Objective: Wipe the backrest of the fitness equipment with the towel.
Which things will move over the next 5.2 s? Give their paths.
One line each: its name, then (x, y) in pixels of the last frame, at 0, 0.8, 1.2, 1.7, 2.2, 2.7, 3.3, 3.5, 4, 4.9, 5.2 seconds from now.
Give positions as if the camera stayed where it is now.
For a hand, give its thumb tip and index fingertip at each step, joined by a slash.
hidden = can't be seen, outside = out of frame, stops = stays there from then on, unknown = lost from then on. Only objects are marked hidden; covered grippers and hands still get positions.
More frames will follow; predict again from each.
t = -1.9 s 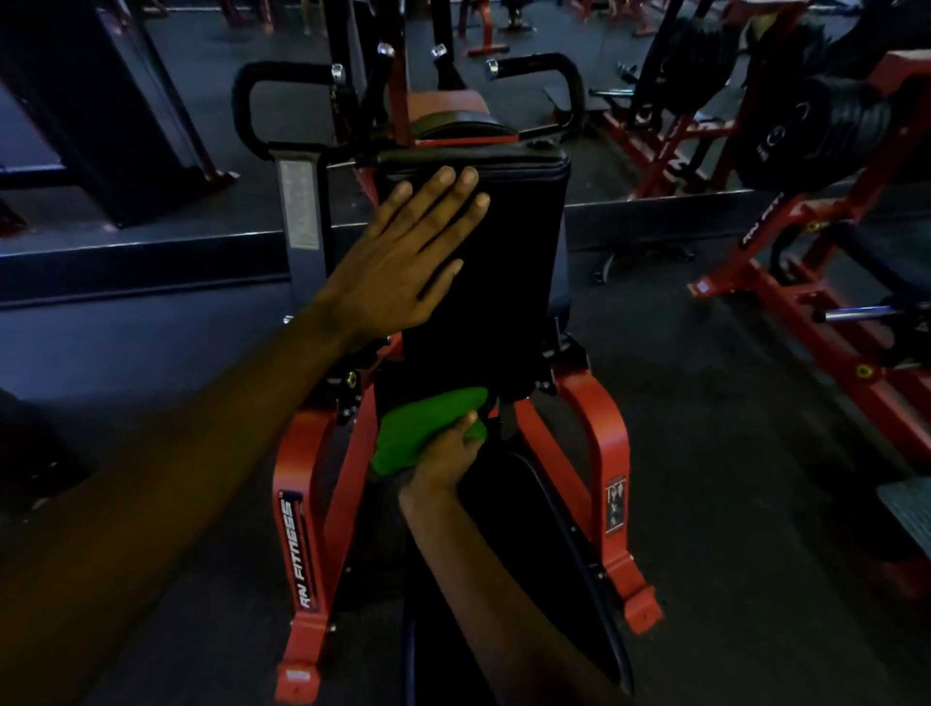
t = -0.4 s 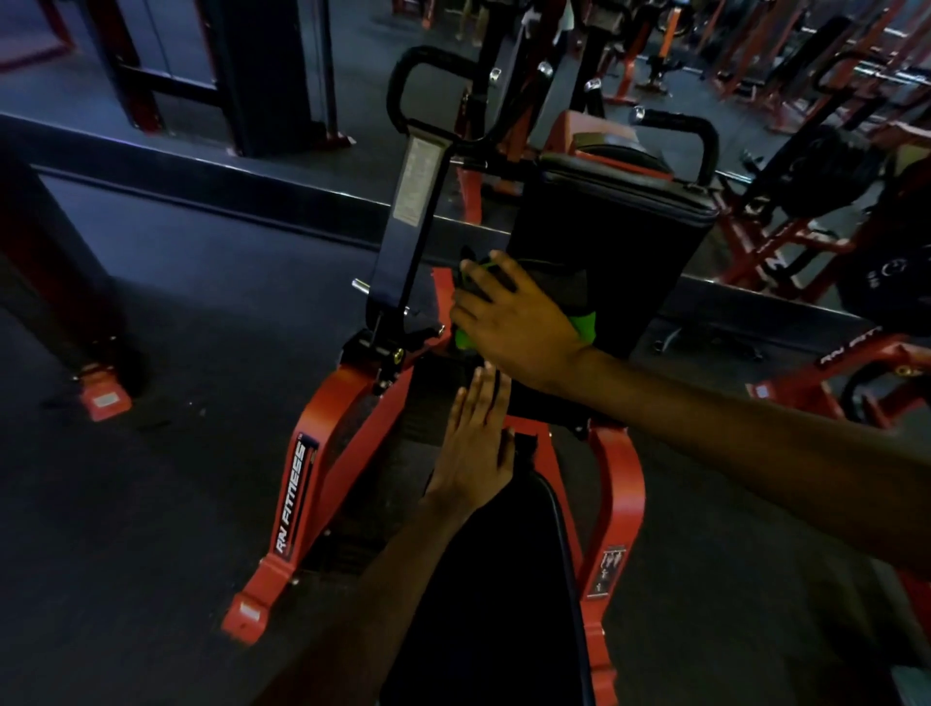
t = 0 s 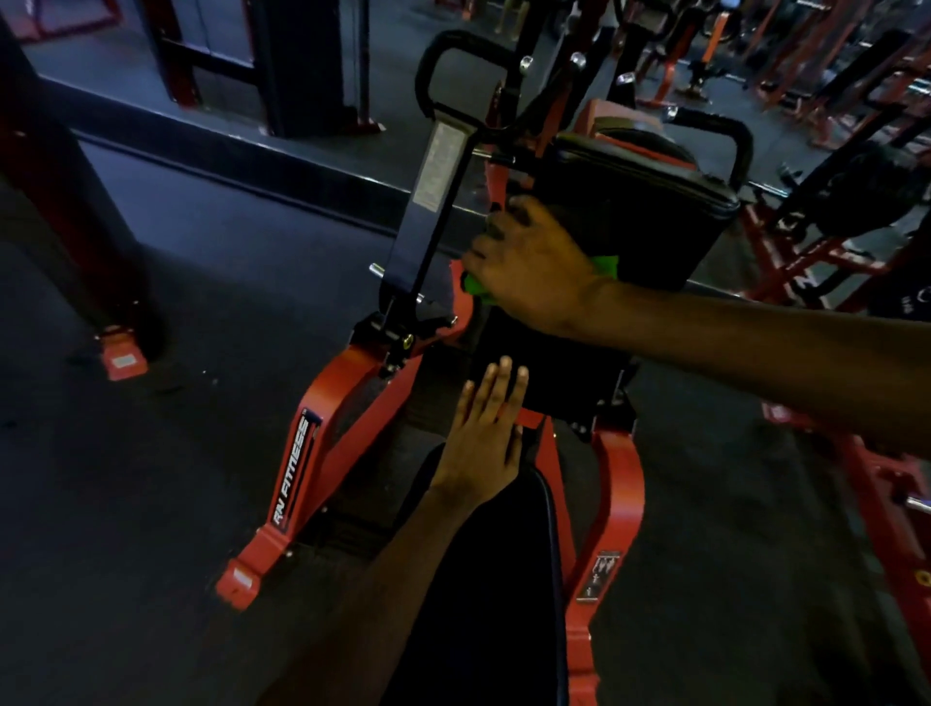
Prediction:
green and black towel: (535, 262) (481, 329) (496, 289) (493, 324) (495, 325) (504, 359) (528, 365) (507, 367) (520, 352) (510, 312) (524, 268)
left hand: (513, 427)/(514, 369) (501, 438)/(509, 386) (501, 434)/(505, 380) (487, 506)/(476, 463) (487, 505)/(476, 464) (486, 503)/(474, 462) (487, 503)/(477, 459) (487, 503)/(475, 467) (488, 506)/(474, 467) (496, 505)/(476, 461) (497, 507)/(477, 464)
right hand: (496, 277)/(490, 273) (451, 368)/(457, 355) (465, 304)/(471, 275) (462, 363)/(450, 317) (462, 332)/(457, 312) (480, 387)/(491, 385) (505, 402)/(503, 400) (486, 407)/(489, 405) (497, 384)/(480, 378) (481, 345)/(456, 315) (494, 315)/(474, 274)

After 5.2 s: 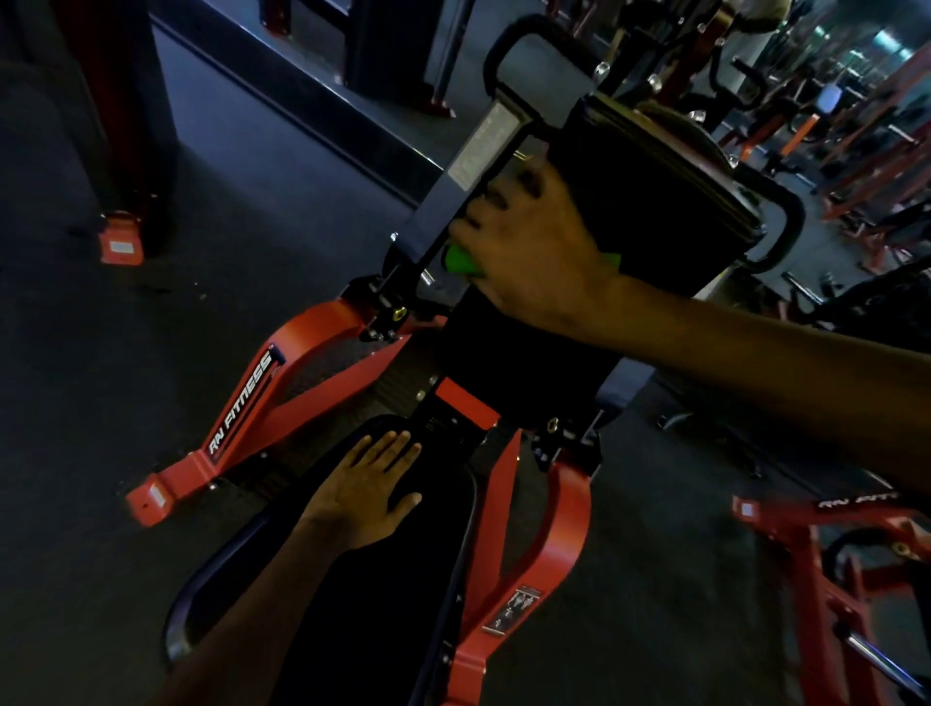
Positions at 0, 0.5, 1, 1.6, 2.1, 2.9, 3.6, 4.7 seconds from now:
green and black towel: (521, 242) (448, 336) (473, 325) (495, 274) (485, 328) (541, 377) (539, 384) (657, 351)
left hand: (417, 494)/(415, 445) (422, 496)/(416, 453) (422, 495)/(416, 448) (419, 494)/(413, 448) (418, 492)/(411, 449) (420, 490)/(411, 451) (435, 485)/(417, 449) (597, 280)/(631, 189)
right hand: (473, 281)/(466, 231) (420, 361)/(418, 355) (434, 335)/(446, 339) (469, 281)/(462, 272) (444, 328)/(445, 335) (501, 397)/(478, 390) (509, 401)/(481, 391) (662, 332)/(692, 313)

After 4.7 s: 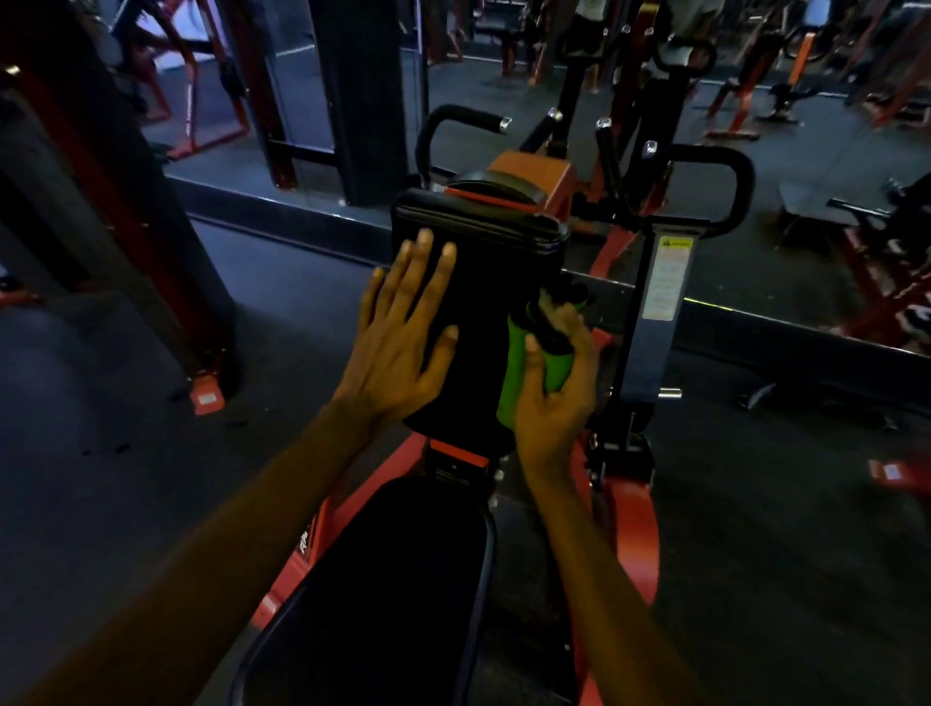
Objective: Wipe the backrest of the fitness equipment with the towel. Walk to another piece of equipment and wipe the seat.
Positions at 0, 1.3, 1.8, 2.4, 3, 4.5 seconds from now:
green and black towel: (534, 360) (471, 524) (432, 482) (457, 490) (455, 562) hidden
left hand: (449, 323)/(438, 251) (464, 418)/(479, 362) (384, 566)/(383, 537) (387, 557)/(393, 516) (403, 551)/(415, 513) unknown
right hand: (530, 343)/(552, 318) (500, 499)/(511, 492) (466, 464)/(457, 464) (484, 466)/(477, 459) (445, 561)/(465, 523) unknown

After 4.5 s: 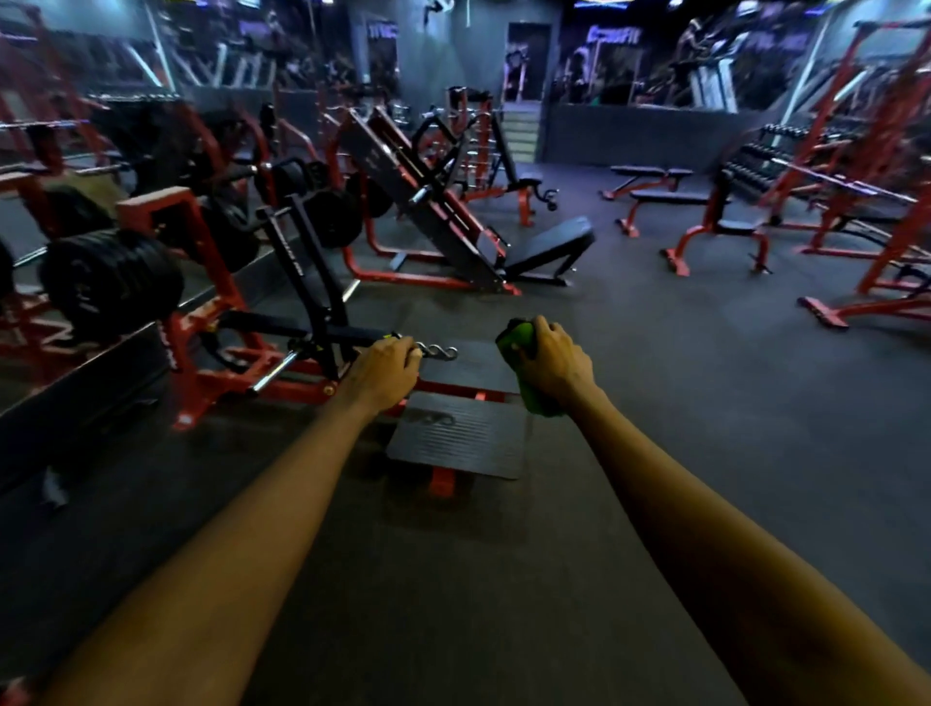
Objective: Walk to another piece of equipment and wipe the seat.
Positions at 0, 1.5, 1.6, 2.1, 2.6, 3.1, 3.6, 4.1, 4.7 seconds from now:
green and black towel: (527, 364) (655, 297) (655, 295) (648, 264) (653, 247) (664, 226) (641, 204) (630, 197) (625, 191)
left hand: (415, 348)/(413, 356) (557, 271)/(560, 274) (564, 268)/(568, 272) (587, 243)/(589, 248) (601, 231)/(604, 236) (618, 217)/(619, 221) (603, 196)/(603, 200) (599, 190)/(599, 193) (596, 185)/(595, 187)
right hand: (515, 347)/(536, 338) (651, 281)/(661, 280) (651, 278)/(662, 278) (645, 255)/(652, 252) (651, 237)/(658, 236) (660, 219)/(667, 219) (637, 197)/(642, 197) (627, 192)/(632, 193) (622, 185)/(626, 186)

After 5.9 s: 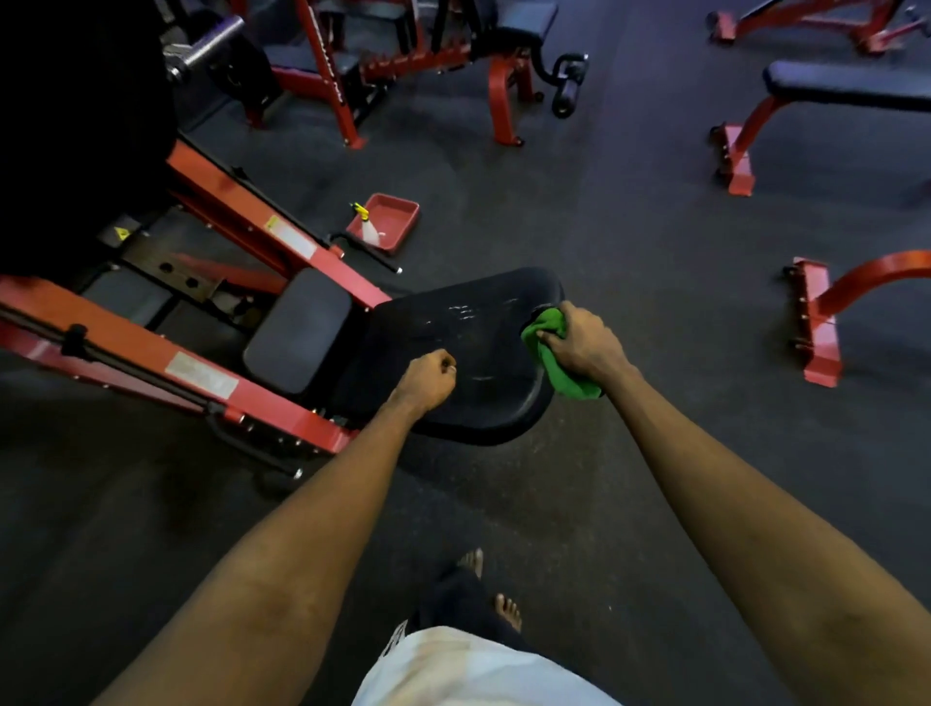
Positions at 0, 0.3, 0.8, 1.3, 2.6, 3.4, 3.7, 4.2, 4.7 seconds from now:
green and black towel: (554, 352) (538, 304) (486, 263) (471, 257) (479, 272) (518, 373) (513, 385) (509, 388) (476, 427)
left hand: (448, 369)/(453, 370) (443, 334)/(448, 336) (418, 322)/(425, 326) (438, 332)/(443, 335) (524, 360)/(512, 372) (529, 396)/(512, 418) stops
right hand: (540, 335)/(558, 324) (521, 286)/(535, 275) (472, 252)/(479, 243) (456, 253)/(456, 246) (471, 277)/(452, 275) (531, 373)/(500, 383) (521, 386)/(497, 395) (508, 391)/(490, 399) (476, 427)/(464, 428)

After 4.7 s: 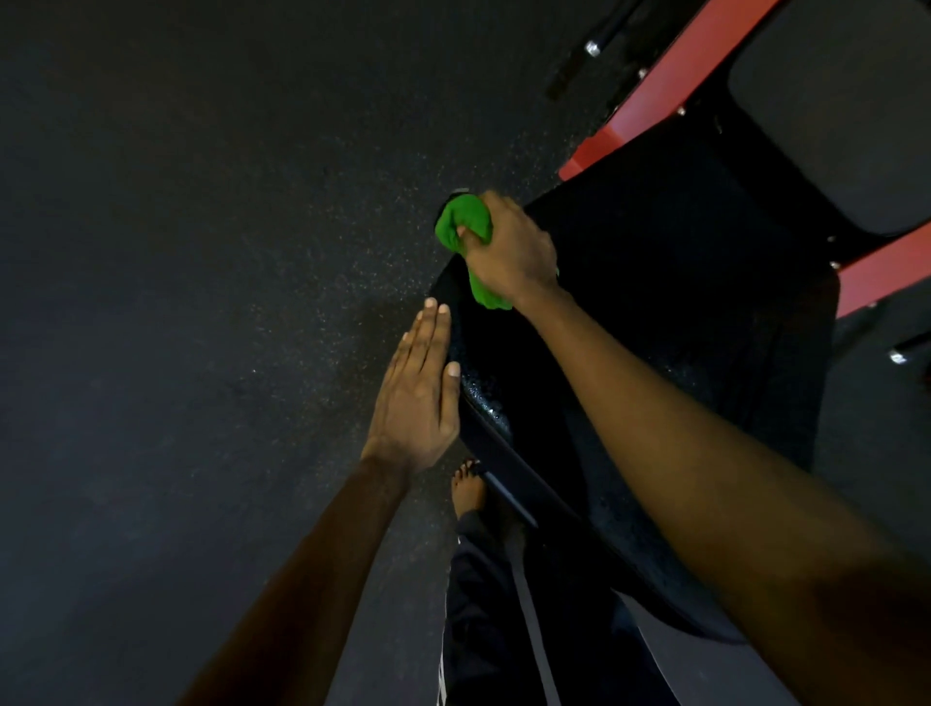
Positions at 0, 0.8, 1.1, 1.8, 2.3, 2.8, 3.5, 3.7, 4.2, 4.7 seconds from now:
green and black towel: (471, 245) (477, 319) (457, 282) (523, 230) (465, 297) (462, 381) (496, 350) (534, 410) (526, 376) (514, 376)
left hand: (450, 362)/(438, 312) (452, 361)/(433, 312) (451, 361)/(434, 313) (447, 359)/(437, 311) (425, 335)/(420, 292) (399, 323)/(426, 298) (442, 348)/(435, 306) (443, 349)/(435, 305) stops
right hand: (467, 240)/(482, 223) (469, 309)/(480, 279) (447, 263)/(462, 245) (519, 222)/(538, 206) (452, 276)/(471, 258) (452, 386)/(445, 331) (488, 333)/(498, 297) (526, 392)/(537, 346) (524, 366)/(540, 330) (505, 360)/(524, 321)

